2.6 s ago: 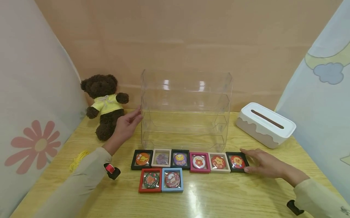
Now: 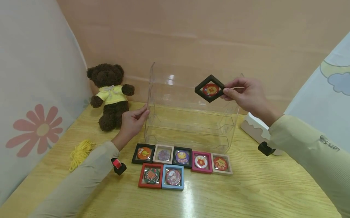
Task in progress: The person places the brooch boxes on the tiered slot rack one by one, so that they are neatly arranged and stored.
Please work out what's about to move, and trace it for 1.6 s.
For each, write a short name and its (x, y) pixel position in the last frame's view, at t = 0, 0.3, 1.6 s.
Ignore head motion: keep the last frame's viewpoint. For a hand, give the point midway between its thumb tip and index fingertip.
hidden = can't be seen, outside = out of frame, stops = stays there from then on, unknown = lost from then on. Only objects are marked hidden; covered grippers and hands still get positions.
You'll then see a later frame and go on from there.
black box with red and gold brooch: (211, 88) (201, 90) (183, 97)
right hand: (227, 90) (217, 89) (194, 94)

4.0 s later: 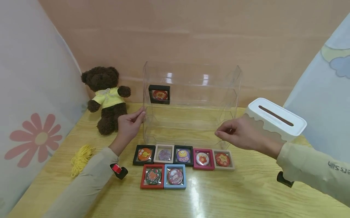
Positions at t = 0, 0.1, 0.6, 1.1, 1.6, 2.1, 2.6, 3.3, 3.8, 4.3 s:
cream box with red star brooch: (224, 159) (224, 159) (224, 159) (223, 159) (226, 159) (226, 154) (228, 134) (219, 106) (206, 96) (197, 90)
right hand: (220, 136) (225, 142) (239, 156) (234, 159) (237, 159) (241, 151) (246, 135) (238, 108) (224, 98) (213, 90)

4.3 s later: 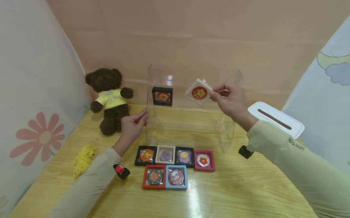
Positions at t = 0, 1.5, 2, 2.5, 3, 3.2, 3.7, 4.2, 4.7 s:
cream box with red star brooch: (200, 92) (182, 98) stops
right hand: (215, 93) (193, 95) (194, 97) (200, 124) (212, 152) (215, 158) (216, 161) stops

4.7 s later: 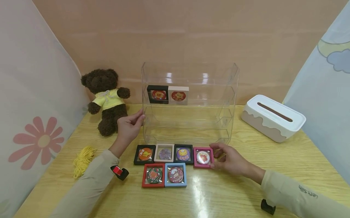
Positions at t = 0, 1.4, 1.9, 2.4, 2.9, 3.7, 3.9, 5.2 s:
pink box with flower brooch: (203, 157) (209, 154) (214, 139) (214, 127) (212, 110) (210, 94) (208, 91) (199, 95)
right hand: (213, 158) (223, 151) (229, 138) (231, 126) (228, 108) (226, 89) (225, 86) (212, 88)

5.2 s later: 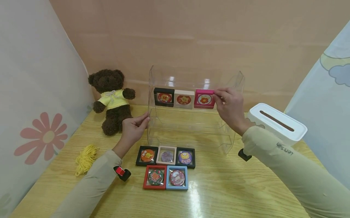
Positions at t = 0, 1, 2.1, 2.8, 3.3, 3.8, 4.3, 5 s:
right hand: (217, 93) (220, 99) (200, 157) (197, 158) stops

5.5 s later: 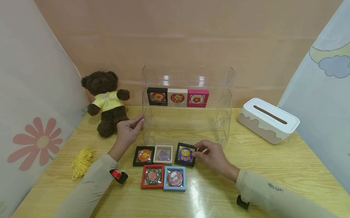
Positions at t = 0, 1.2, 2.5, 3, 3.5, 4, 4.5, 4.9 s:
black box with purple and yellow brooch: (186, 154) (207, 124) (225, 85) (222, 85) (221, 85) (219, 89) (218, 94) (218, 96)
right hand: (196, 153) (221, 120) (242, 78) (239, 76) (237, 75) (233, 81) (232, 89) (231, 91)

